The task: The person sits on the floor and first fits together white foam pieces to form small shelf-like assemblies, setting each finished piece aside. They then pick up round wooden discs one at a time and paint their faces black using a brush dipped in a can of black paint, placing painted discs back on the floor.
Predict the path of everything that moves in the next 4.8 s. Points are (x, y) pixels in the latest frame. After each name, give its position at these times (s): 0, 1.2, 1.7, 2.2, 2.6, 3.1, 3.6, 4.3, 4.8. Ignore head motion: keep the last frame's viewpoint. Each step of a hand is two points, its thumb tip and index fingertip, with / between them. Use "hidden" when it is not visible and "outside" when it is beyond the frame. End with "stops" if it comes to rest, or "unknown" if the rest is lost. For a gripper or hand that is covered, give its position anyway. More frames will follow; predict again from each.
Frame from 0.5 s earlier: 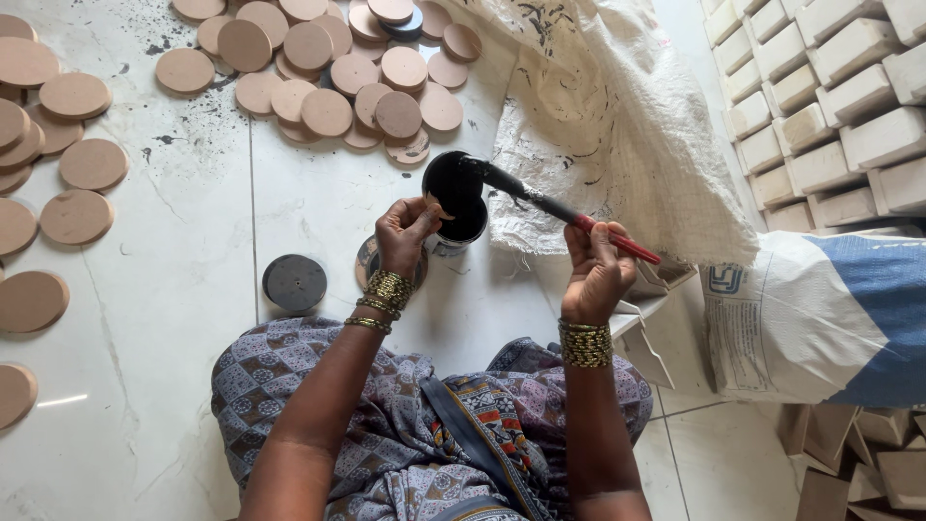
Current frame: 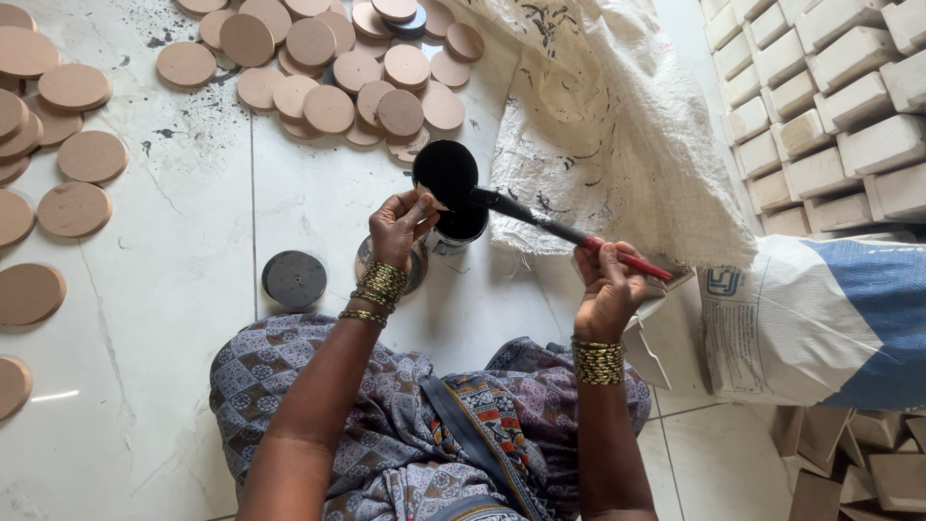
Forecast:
red-handled paintbrush: (572, 234) (581, 225) (587, 233) (589, 246) (576, 254) (567, 260) (574, 266) (604, 255) (565, 263)
round wooden disc: (444, 172) (468, 222) (470, 220) (469, 220) (453, 211) (444, 202) (447, 202) (462, 209) (464, 212)
left hand: (426, 198)/(426, 194) (442, 240)/(451, 224) (439, 239)/(450, 224) (439, 238)/(447, 223) (423, 232)/(433, 216) (419, 225)/(425, 208) (419, 223)/(428, 209) (430, 228)/(441, 216) (429, 235)/(443, 219)
right hand: (610, 246)/(616, 242) (609, 235)/(625, 226) (606, 252)/(630, 242) (615, 271)/(638, 259) (594, 274)/(616, 263) (589, 281)/(605, 269) (600, 288)/(617, 275) (621, 285)/(645, 274) (584, 285)/(601, 277)

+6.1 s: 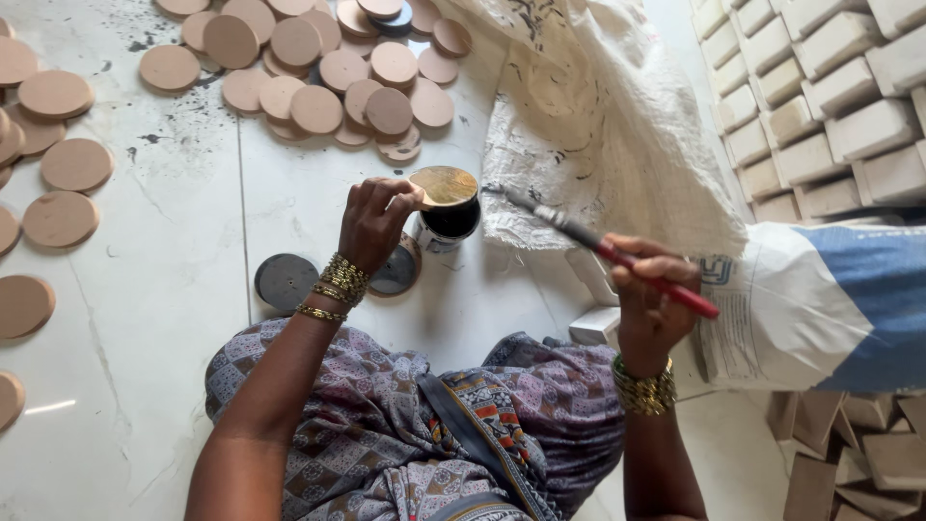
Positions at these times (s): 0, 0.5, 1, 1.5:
red-handled paintbrush: (599, 245) (589, 241) (577, 266) (595, 225)
right hand: (618, 268)/(641, 265) (607, 257)/(636, 251) (595, 287)/(625, 285) (637, 235)/(657, 232)

